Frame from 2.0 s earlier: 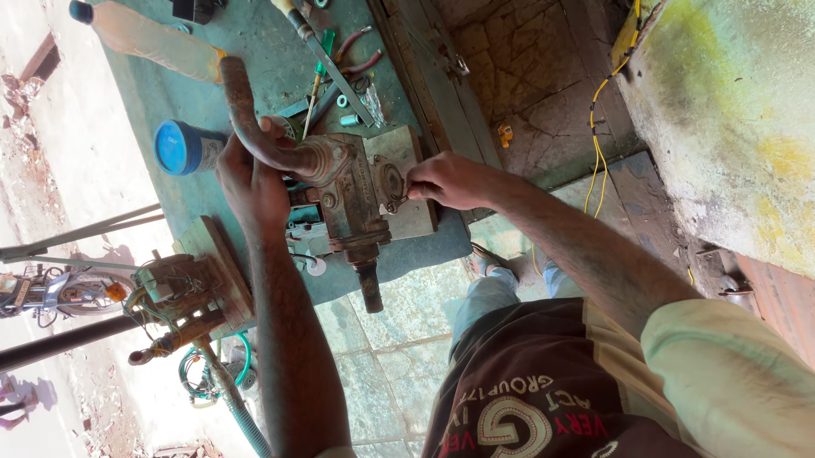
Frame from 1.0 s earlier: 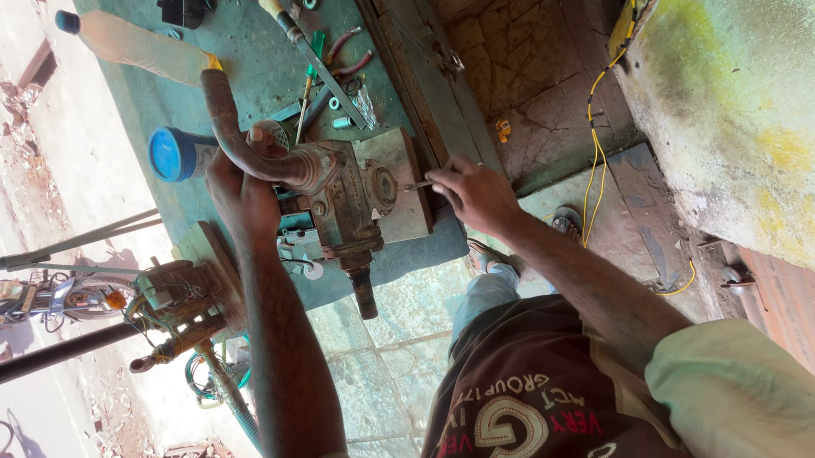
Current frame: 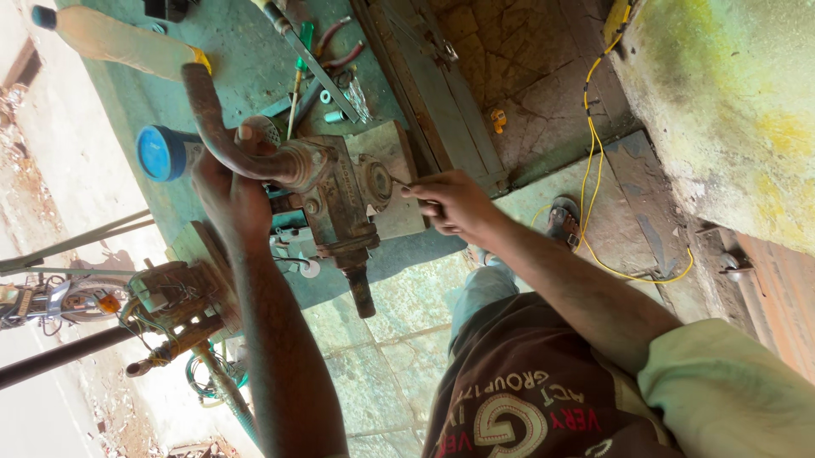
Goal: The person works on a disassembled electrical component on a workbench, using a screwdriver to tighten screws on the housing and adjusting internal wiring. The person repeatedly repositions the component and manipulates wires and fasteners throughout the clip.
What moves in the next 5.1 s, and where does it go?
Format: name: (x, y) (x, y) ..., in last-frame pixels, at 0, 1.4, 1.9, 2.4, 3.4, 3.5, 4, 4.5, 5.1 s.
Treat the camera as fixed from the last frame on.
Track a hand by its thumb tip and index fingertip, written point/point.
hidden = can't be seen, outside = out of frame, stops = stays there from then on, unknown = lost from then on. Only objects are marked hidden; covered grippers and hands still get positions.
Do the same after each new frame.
small steel spanner: (410, 188) (415, 206) (401, 152) (407, 156) (416, 163) (410, 154) (401, 152) (393, 150) (465, 183)
left hand: (243, 127)/(257, 136) (244, 115)/(254, 126) (241, 116)/(251, 126) (240, 112)/(250, 119) (240, 111)/(249, 120) (240, 110)/(250, 119) (234, 107)/(242, 118) (223, 115)/(236, 121) (237, 217)/(246, 206)
right hand: (413, 197)/(411, 208) (418, 208)/(424, 223) (415, 131)/(405, 129) (388, 133)/(393, 131) (433, 163)/(434, 165) (432, 139)/(429, 138) (366, 148)/(367, 127) (385, 147)/(396, 140) (464, 184)/(465, 176)

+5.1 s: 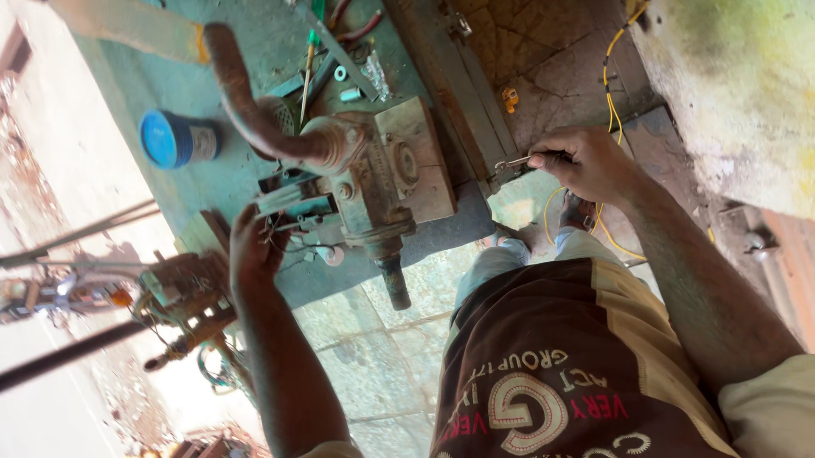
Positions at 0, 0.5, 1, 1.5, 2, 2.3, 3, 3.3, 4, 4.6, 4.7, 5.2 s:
small steel spanner: (521, 162) (469, 166) (449, 165) (458, 162) (453, 175) (446, 177) (407, 206) (429, 139) (448, 182) (461, 184) (442, 184) (432, 135)
left hand: (267, 204)/(274, 192) (287, 186)/(287, 180) (308, 205)/(301, 192) (298, 190)/(305, 191) (312, 211)/(311, 204) (308, 214)/(308, 207) (313, 215)/(313, 206) (316, 215)/(314, 205) (318, 217)/(314, 208) (325, 229)/(318, 218) (324, 230)/(317, 220) (321, 215)/(319, 205)
right hand: (522, 163)/(521, 153) (479, 166)/(479, 163) (465, 168)/(448, 157) (474, 161)/(453, 156) (466, 172)/(444, 165) (450, 193)/(430, 161) (426, 206)/(404, 187) (419, 94)/(410, 98) (455, 208)/(447, 174) (463, 201)/(451, 172) (449, 201)/(437, 183) (409, 76)/(435, 99)

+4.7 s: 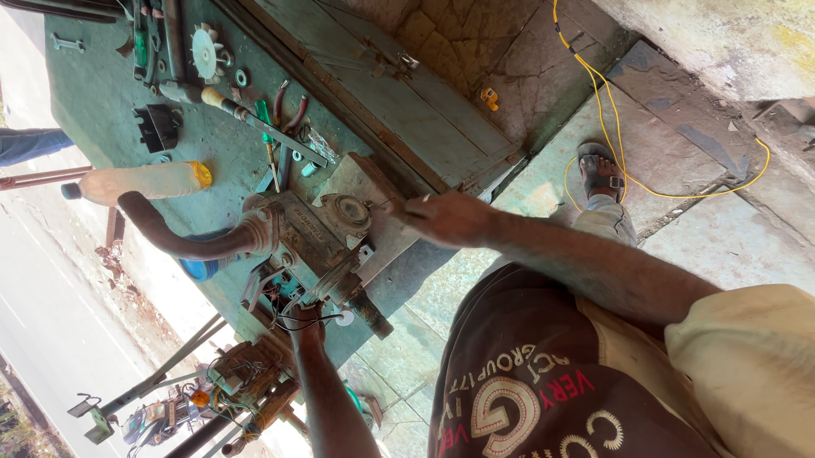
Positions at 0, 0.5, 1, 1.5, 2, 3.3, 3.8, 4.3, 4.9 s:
small steel spanner: (392, 209) (360, 173) (398, 176) (397, 203) (398, 200) (401, 186) (394, 189) (393, 196) (388, 196)
left hand: (324, 284)/(317, 278) (313, 272)/(311, 264) (322, 286)/(313, 277) (319, 277)/(314, 266) (314, 276)/(304, 265) (329, 286)/(313, 270) stops
right hand: (402, 222)/(391, 210) (318, 135)/(349, 143) (398, 183)/(387, 167) (413, 224)/(390, 201) (422, 205)/(387, 200) (411, 179)/(406, 181) (405, 174)/(401, 180) (406, 197)/(392, 184) (419, 207)/(369, 192)

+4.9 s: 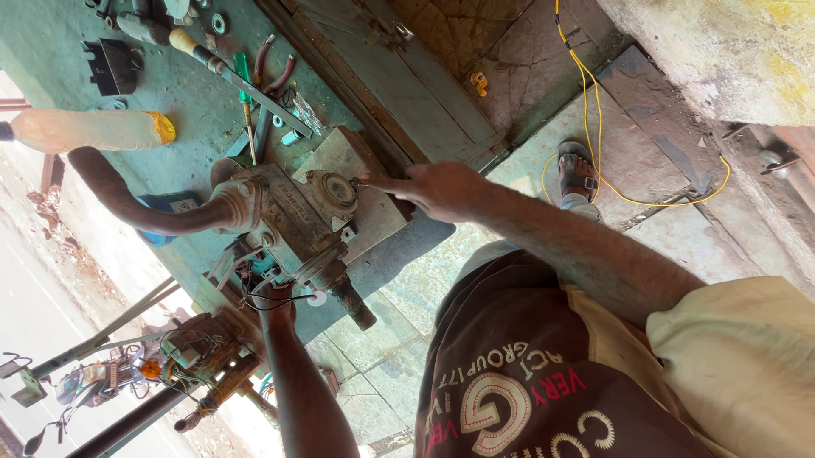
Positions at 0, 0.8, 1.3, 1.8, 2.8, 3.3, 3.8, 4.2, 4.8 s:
small steel spanner: (377, 183) (378, 194) (336, 174) (354, 140) (380, 202) (378, 199) (371, 202) (356, 215) (347, 190)
left hand: (295, 265)/(285, 250) (292, 258)/(278, 243) (296, 262)/(278, 247) (276, 257)/(268, 245) (304, 266)/(292, 255) (308, 267)/(288, 251) (307, 268)/(295, 257) (292, 265)/(282, 250) (283, 261)/(278, 251)
right hand: (407, 197)/(358, 178) (415, 223)/(367, 183) (295, 151)/(300, 149) (359, 114)/(367, 118) (393, 226)/(385, 206) (393, 219)/(386, 202) (384, 230)/(369, 208) (379, 237)/(352, 230) (375, 207)/(341, 196)

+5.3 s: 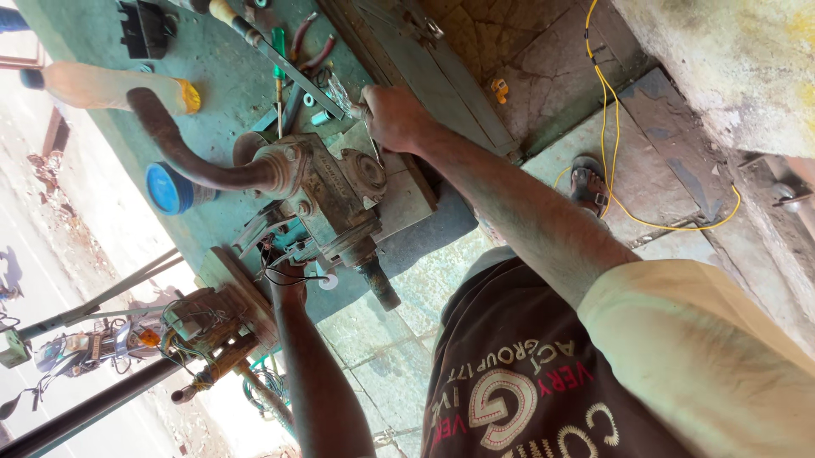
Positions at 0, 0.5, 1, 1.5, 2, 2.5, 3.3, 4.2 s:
small steel spanner: (373, 142) (416, 179) (402, 199) (406, 205) hidden hidden (399, 185) (394, 191)
left hand: (304, 236)/(296, 221) (311, 241)/(297, 226) (291, 233)/(295, 228) (290, 231)/(294, 230) (301, 238)/(303, 234) (297, 234)/(303, 231) (234, 241)/(225, 233) (232, 171)/(245, 160)
right hand: (344, 103)/(360, 113) (428, 194)/(420, 180) (425, 216)/(406, 191) (420, 219)/(396, 201) (409, 248)/(386, 216) (363, 171)/(351, 161) (418, 179)/(405, 176) (406, 190)/(416, 188)

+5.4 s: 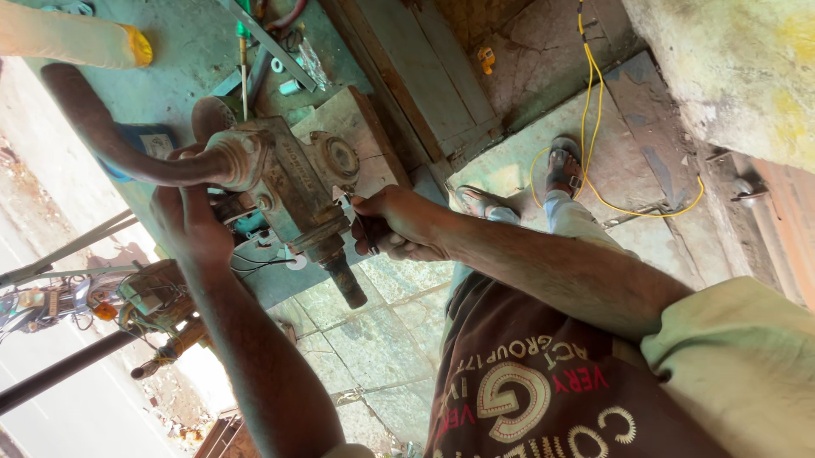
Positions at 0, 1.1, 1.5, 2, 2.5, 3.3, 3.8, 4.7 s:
small steel spanner: (354, 216) (362, 176) (361, 206) (360, 172) (358, 199) (367, 163) (367, 176) (332, 97)
left hand: (192, 167)/(209, 153) (182, 158)/(197, 142) (206, 163)/(199, 150) (184, 155)/(199, 143) (196, 158)/(197, 142) (189, 141)/(217, 134) (207, 150)/(200, 131) (218, 134)/(236, 130)
right hand: (359, 200)/(366, 238) (370, 184)/(392, 181) (364, 198)/(378, 237) (367, 175)/(375, 167) (358, 191)/(369, 236) (377, 164)/(383, 152) (372, 180)/(405, 206) (333, 66)/(328, 54)

